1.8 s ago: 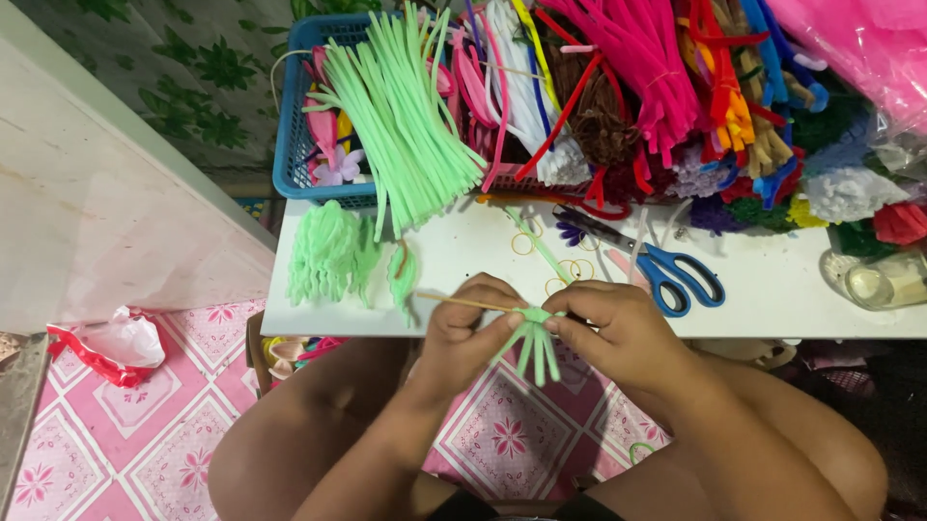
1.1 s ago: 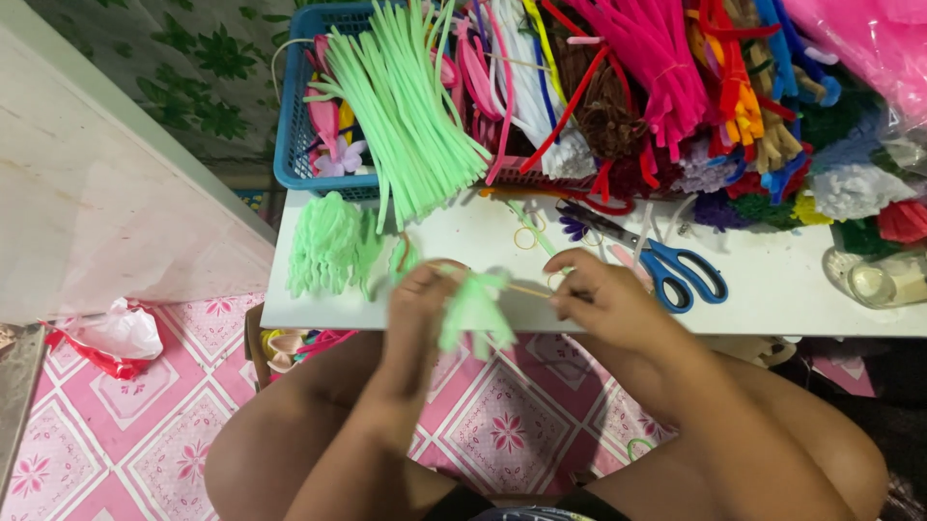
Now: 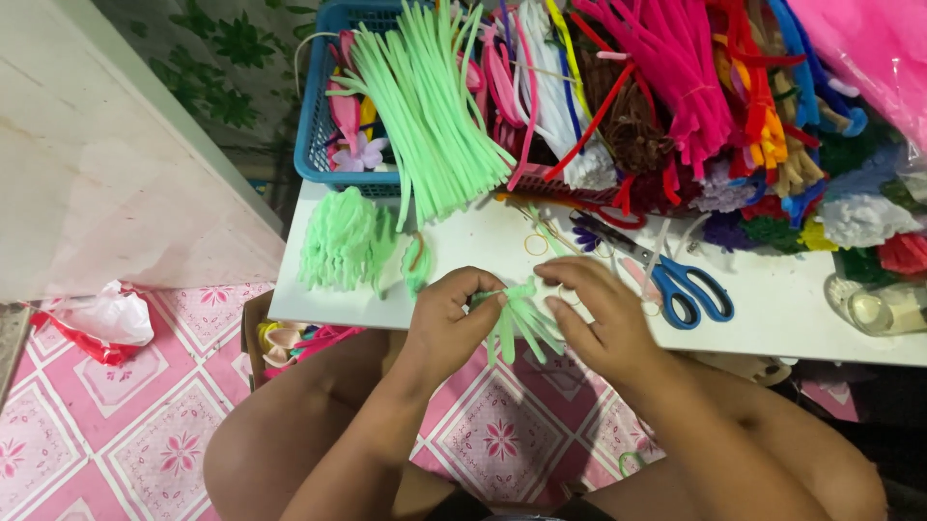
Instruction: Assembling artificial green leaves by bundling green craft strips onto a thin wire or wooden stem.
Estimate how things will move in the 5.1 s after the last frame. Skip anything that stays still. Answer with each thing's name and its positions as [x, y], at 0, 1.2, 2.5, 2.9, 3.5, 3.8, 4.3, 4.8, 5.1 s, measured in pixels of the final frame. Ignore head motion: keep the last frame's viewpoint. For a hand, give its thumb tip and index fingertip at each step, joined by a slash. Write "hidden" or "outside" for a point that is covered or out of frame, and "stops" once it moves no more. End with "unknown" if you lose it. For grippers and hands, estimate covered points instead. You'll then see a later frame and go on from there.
green pipe-cleaner leaf: [519, 317] [528, 318] [533, 316] [530, 306] [528, 309] [522, 319] [520, 336] [522, 353] [523, 365]
left hand: [498, 297]/[503, 295] [505, 300]/[513, 284] [513, 324]/[511, 327] [509, 314]/[500, 323] [525, 321]/[520, 322] [541, 321]/[567, 302] [496, 339]/[501, 329] [517, 357]/[512, 358] [536, 374]/[530, 377]
right hand: [550, 297]/[538, 271] [539, 313]/[528, 293] [531, 292]/[528, 288] [527, 328]/[538, 339] [506, 353]/[491, 360] [518, 359]/[512, 380] [544, 354]/[554, 353] [559, 357]/[569, 357] [558, 344]/[532, 322]

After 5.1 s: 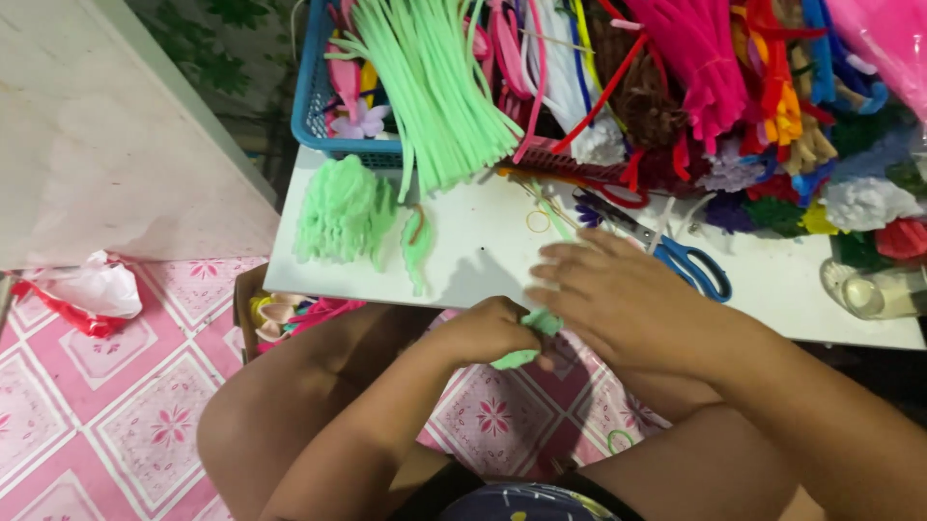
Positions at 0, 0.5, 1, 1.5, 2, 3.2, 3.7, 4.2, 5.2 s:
green pipe-cleaner leaf: [524, 340] [521, 353] [517, 353] [513, 348] [511, 345] [567, 319] [555, 307] [537, 279] [550, 321]
left hand: [538, 349]/[530, 353] [558, 354]/[554, 366] [558, 353]/[550, 364] [545, 339]/[541, 346] [534, 325]/[527, 336] [552, 341]/[538, 348] [546, 320]/[531, 335] [526, 292]/[515, 310] [541, 324]/[532, 338]
right hand: [565, 317]/[539, 295] [571, 329]/[541, 315] [567, 329]/[546, 314] [566, 327]/[551, 317] [549, 316]/[550, 312] [564, 297]/[556, 300] [552, 303]/[567, 297] [546, 301]/[553, 294] [556, 306]/[579, 298]

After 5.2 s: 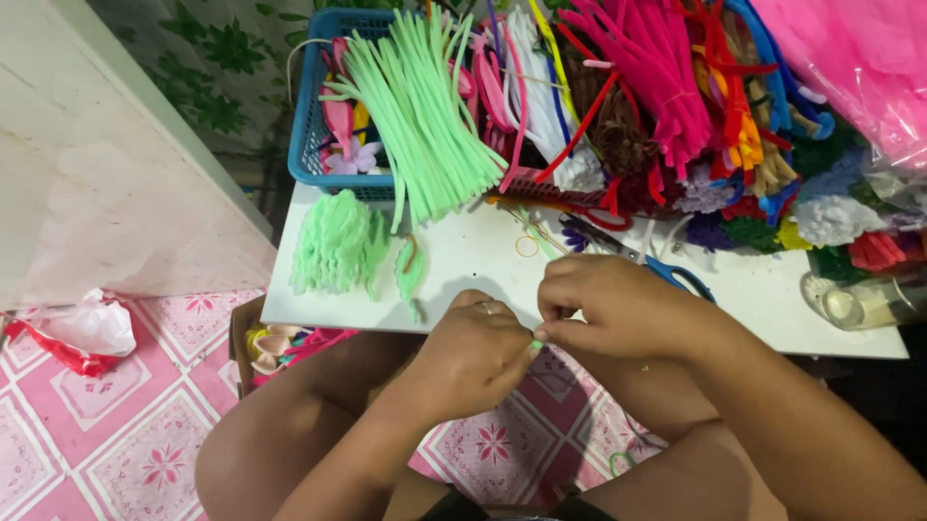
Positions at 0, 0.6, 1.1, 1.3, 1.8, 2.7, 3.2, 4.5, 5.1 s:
green pipe-cleaner leaf: [537, 343] [519, 287] [531, 303] [536, 317] [535, 335] [533, 366] [522, 329] [299, 227] hidden
left hand: [529, 346]/[521, 360] [516, 326]/[482, 240] [530, 329]/[523, 329] [530, 339]/[524, 339] [531, 340]/[529, 338] [548, 360]/[551, 350] [534, 323]/[528, 324] [271, 226]/[274, 222] [329, 177]/[330, 169]
right hand: [543, 329]/[565, 321] [539, 336]/[552, 339] [553, 323]/[549, 300] [542, 315]/[554, 313] [552, 304]/[551, 291] [562, 333]/[560, 324] [561, 314]/[551, 301] [448, 279]/[440, 278] [404, 184]/[409, 178]

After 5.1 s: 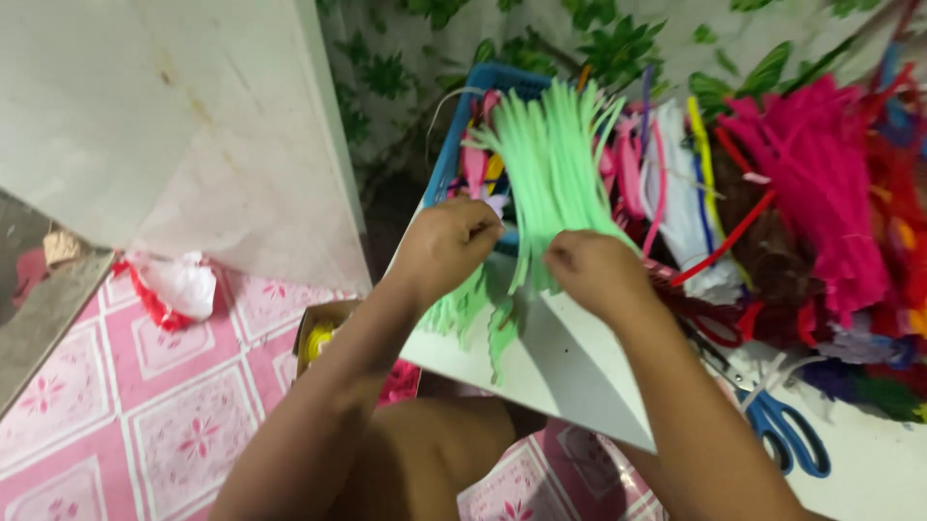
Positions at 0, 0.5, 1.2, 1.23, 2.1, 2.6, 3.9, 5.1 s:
green pipe-cleaner strip bundle: hidden [529, 249] [517, 205] [521, 235] [701, 288] [644, 295] [597, 352] [591, 367]
short green pipe-cleaner piece: [667, 370] [667, 370] [667, 370] [667, 370] [667, 370] [667, 370] [667, 370] [654, 340]
left hand: [495, 236]/[496, 228] [500, 222]/[502, 222] [593, 281]/[616, 243] [599, 282]/[617, 254] [533, 305]/[549, 275] [645, 386]/[639, 388] [656, 407]/[654, 401] [585, 347]/[588, 341]
right hand: [554, 259]/[555, 253] [536, 270]/[551, 267] [632, 305]/[623, 284] [642, 318]/[634, 295] [812, 416]/[815, 394] [647, 400]/[643, 401] [633, 434]/[629, 440] [663, 362]/[663, 361]

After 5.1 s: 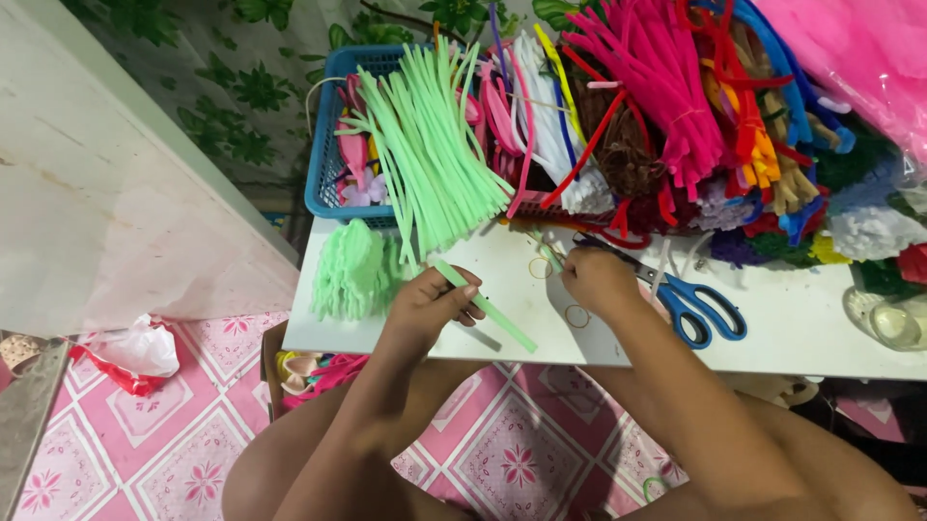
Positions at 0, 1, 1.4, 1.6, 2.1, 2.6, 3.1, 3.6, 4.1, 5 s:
green pipe-cleaner strip bundle: [482, 305] [516, 310] [510, 297] [514, 305] [541, 346] [550, 334] [515, 308] [517, 299] [518, 313] [401, 282]
left hand: [470, 290]/[475, 283] [506, 296]/[507, 288] [508, 294]/[509, 287] [502, 292]/[499, 269] [526, 339]/[517, 345] [536, 326]/[531, 338] [514, 281]/[512, 289] [509, 278]/[508, 280] [534, 302]/[513, 329] [417, 280]/[425, 294]
right hand: [568, 274]/[570, 273] [542, 324]/[533, 310] [530, 320]/[520, 316] [535, 325]/[530, 333] [549, 351]/[570, 359] [559, 333]/[567, 341] [522, 293]/[524, 310] [512, 321]/[506, 340] [569, 288]/[561, 266] [414, 155]/[407, 148]

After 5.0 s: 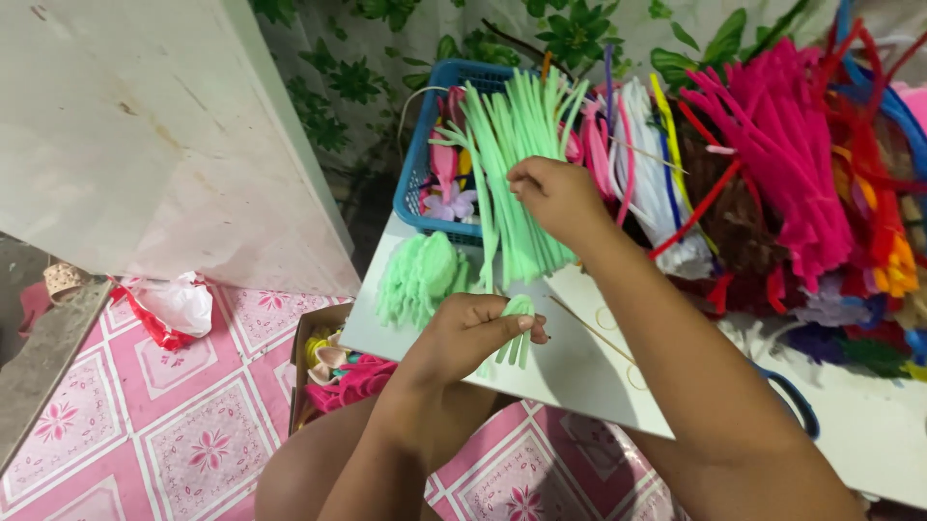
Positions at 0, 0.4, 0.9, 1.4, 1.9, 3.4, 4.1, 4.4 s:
green pipe-cleaner strip bundle: [516, 327] [494, 322] [487, 315] [484, 304] [483, 297] [565, 331] [582, 349] [509, 302]
long green pipe cleaner: hidden hidden [494, 171] [490, 158] [614, 60] [634, 408] [598, 357] [588, 346]
left hand: [533, 329]/[540, 346] [507, 319]/[516, 329] [503, 304]/[481, 337] [499, 295]/[486, 324] [494, 302]/[510, 304] [572, 346]/[593, 343] [581, 358]/[581, 355] [507, 311]/[526, 301]
right hand: [521, 189]/[514, 180] [475, 182]/[498, 171] [483, 161]/[490, 161] [483, 135]/[484, 131] [630, 5]/[638, 4] [616, 403]/[617, 386] [617, 389]/[621, 369] [726, 432]/[716, 419]

